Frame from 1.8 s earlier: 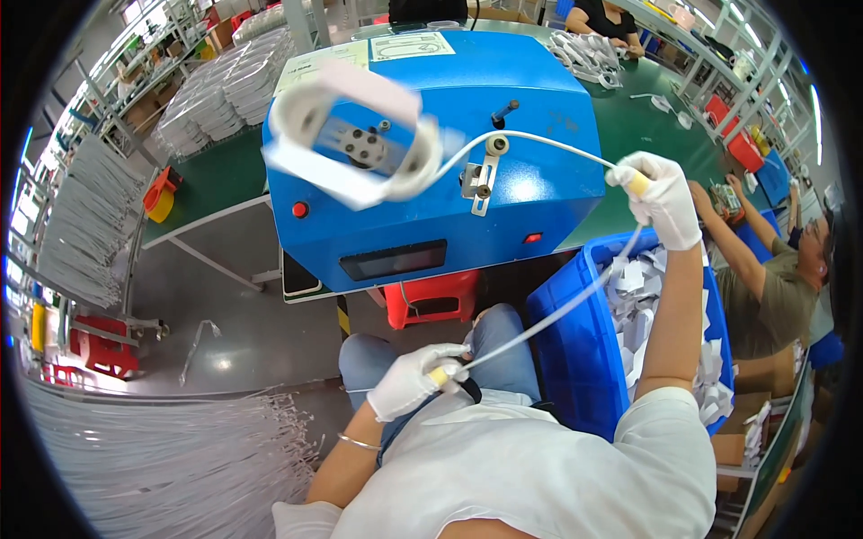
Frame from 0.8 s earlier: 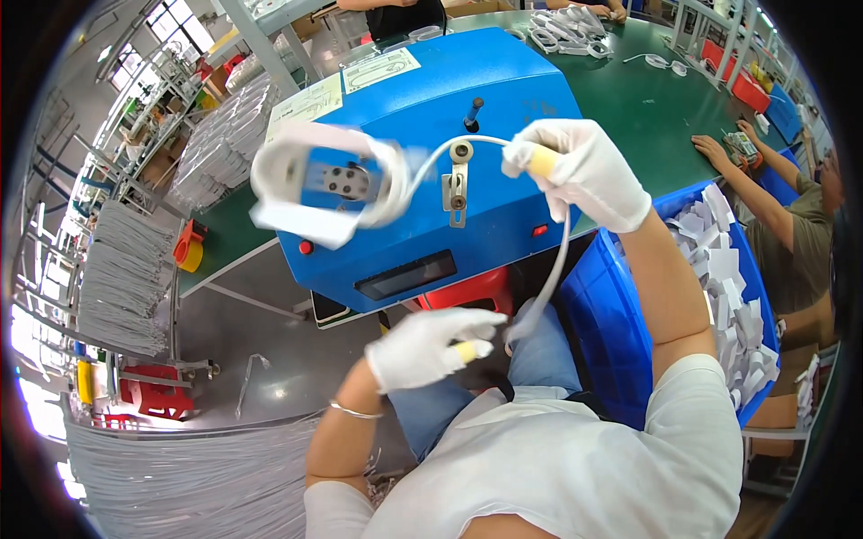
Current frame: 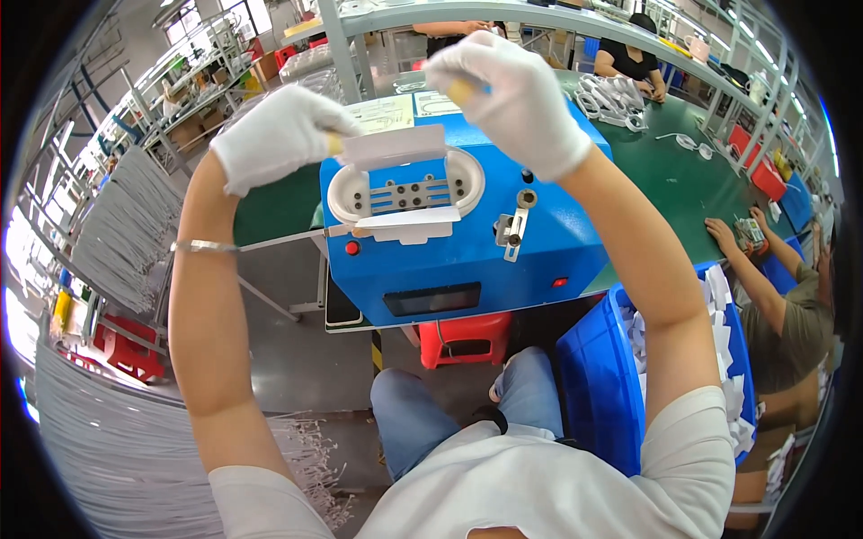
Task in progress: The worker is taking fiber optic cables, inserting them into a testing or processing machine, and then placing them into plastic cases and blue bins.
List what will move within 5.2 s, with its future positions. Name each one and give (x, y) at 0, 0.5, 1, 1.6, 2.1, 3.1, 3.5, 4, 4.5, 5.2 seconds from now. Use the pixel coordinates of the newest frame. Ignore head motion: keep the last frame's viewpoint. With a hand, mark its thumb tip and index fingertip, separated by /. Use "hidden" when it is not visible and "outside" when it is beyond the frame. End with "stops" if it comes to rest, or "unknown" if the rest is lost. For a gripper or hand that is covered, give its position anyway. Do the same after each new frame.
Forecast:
white cable: (469, 182) (471, 194) (476, 175) (487, 168) (488, 167) (428, 175) (436, 174) (427, 178) (389, 180) (383, 161)
left hand: (347, 153)/(365, 141) (372, 162)/(372, 152) (374, 155)/(374, 127) (377, 163)/(381, 152) (378, 152)/(373, 125) (393, 166)/(393, 135) (395, 165)/(396, 130) (390, 157)/(390, 143) (343, 206)/(346, 181) (394, 262)/(385, 197)
right hand: (445, 91)/(432, 79) (446, 156)/(440, 149) (410, 118)/(407, 126) (422, 149)/(418, 151) (423, 135)/(416, 127) (439, 153)/(418, 141) (438, 134)/(416, 131) (429, 162)/(420, 141) (432, 151)/(433, 141) (432, 144)/(429, 139)

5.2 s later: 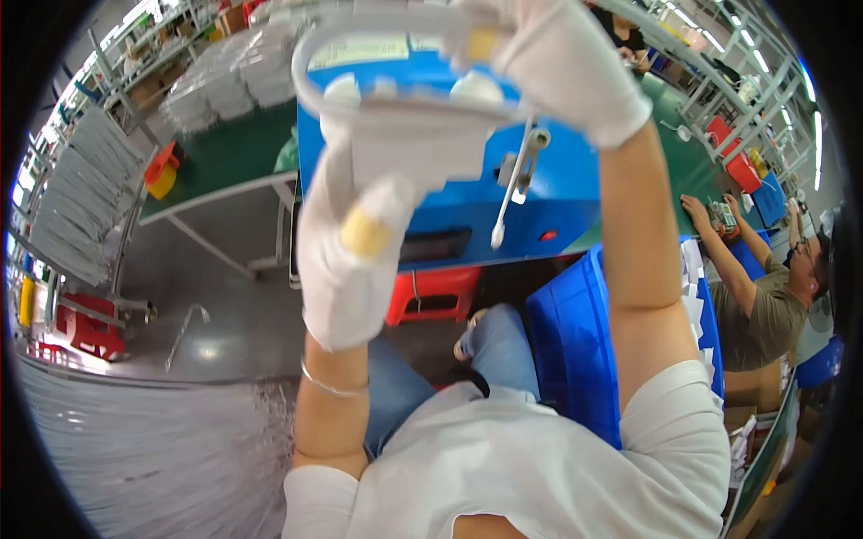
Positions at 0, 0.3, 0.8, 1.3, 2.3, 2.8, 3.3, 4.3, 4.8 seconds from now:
white cable: (391, 67) (391, 359) (459, 399) (470, 410) (470, 416) (473, 375) (671, 205) (683, 200) (683, 200)
white cardboard sleeve: (418, 101) (458, 352) (469, 399) (476, 403) (475, 414) (479, 373) (656, 199) (685, 200) (685, 200)
white cardboard sleeve: hidden hidden hidden hidden hidden hidden hidden (664, 271) (579, 289)
left hand: (403, 186)/(387, 112) (347, 386)/(366, 273) (445, 379)/(450, 374) (455, 384)/(459, 382) (453, 400)/(451, 388) (467, 359)/(462, 348) (464, 345)/(461, 314) (495, 292)/(510, 268) (534, 263)/(575, 235)
right hand: (450, 58)/(446, 52) (481, 294)/(460, 290) (477, 376)/(472, 371) (484, 381)/(477, 378) (464, 400)/(480, 390) (500, 377)/(497, 342) (705, 219)/(692, 224) (683, 248)/(680, 242) (552, 239)/(528, 238)

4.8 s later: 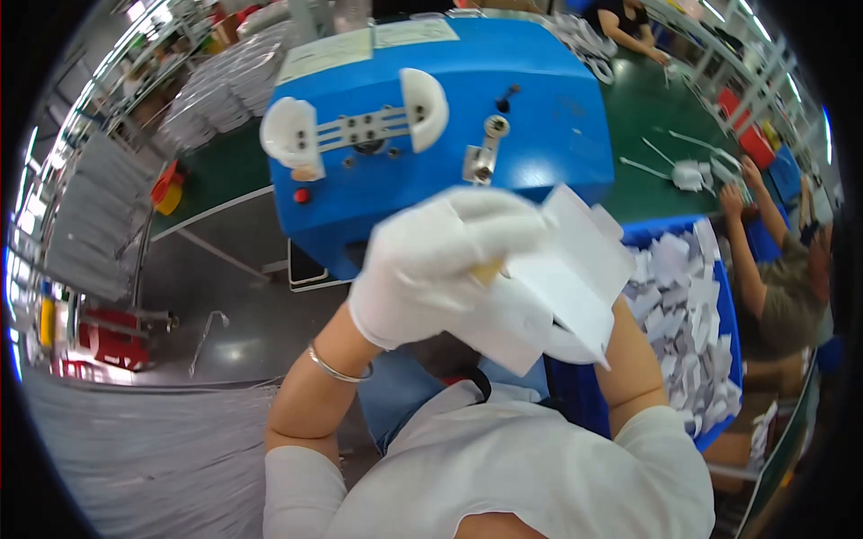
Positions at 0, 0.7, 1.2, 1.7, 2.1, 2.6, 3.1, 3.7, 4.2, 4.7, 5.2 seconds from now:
white cardboard sleeve: (553, 283) (342, 114) (344, 111) (360, 112) stops
white cable: hidden hidden hidden hidden (112, 375) (296, 285) (383, 344) (447, 325) (484, 272) (546, 271) (563, 271)
left hand: (491, 259)/(528, 226) (269, 110)/(280, 99) (352, 177)/(370, 180) (123, 343)/(110, 352) (77, 352)/(77, 343) (488, 357)/(471, 344) (130, 400)/(156, 411) (283, 197)/(303, 202) (291, 152)/(294, 156) (300, 167)/(280, 154) (250, 269)/(241, 242)
right hand: (529, 229)/(506, 230) (436, 74)/(424, 64) (380, 49)/(380, 34) (527, 71)/(506, 33) (440, 157)/(405, 118) (285, 324)/(293, 316) (630, 230)/(592, 221) (568, 250)/(571, 254) (593, 188)/(594, 191) (625, 85)/(624, 90) (628, 102)/(627, 107)

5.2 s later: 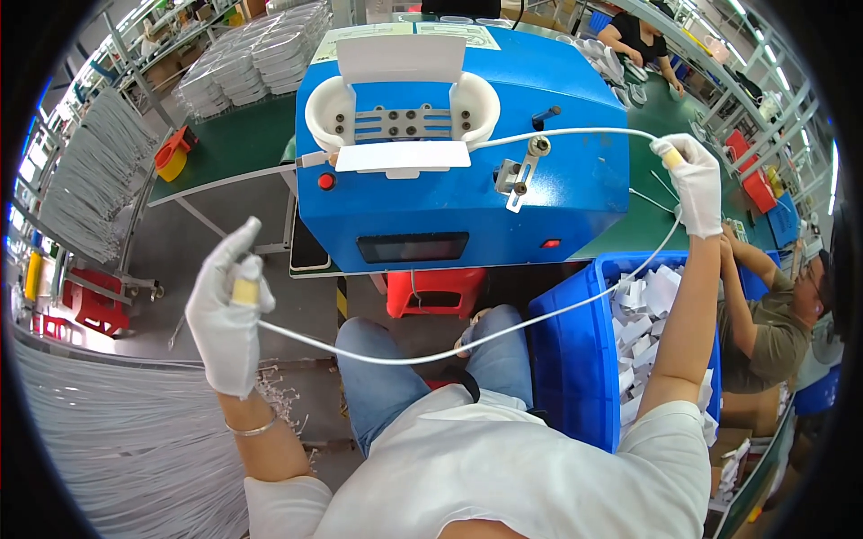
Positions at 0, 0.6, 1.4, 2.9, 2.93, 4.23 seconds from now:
white cardboard sleeve: (402, 108) (402, 108) (402, 108) (410, 121) (409, 121) (430, 117)
white cable: (580, 303) (582, 155) (448, 174) (463, 128) (463, 126) (486, 110)
left hand: (257, 257)/(250, 226) (459, 370)/(466, 355) (479, 367)/(487, 353) (354, 68)/(359, 59) (364, 70)/(368, 61) (385, 78)/(384, 57)
right hand: (659, 143)/(657, 147) (647, 183)/(643, 195) (622, 195)/(611, 222) (465, 79)/(457, 67) (462, 79)/(455, 67) (445, 57)/(433, 48)

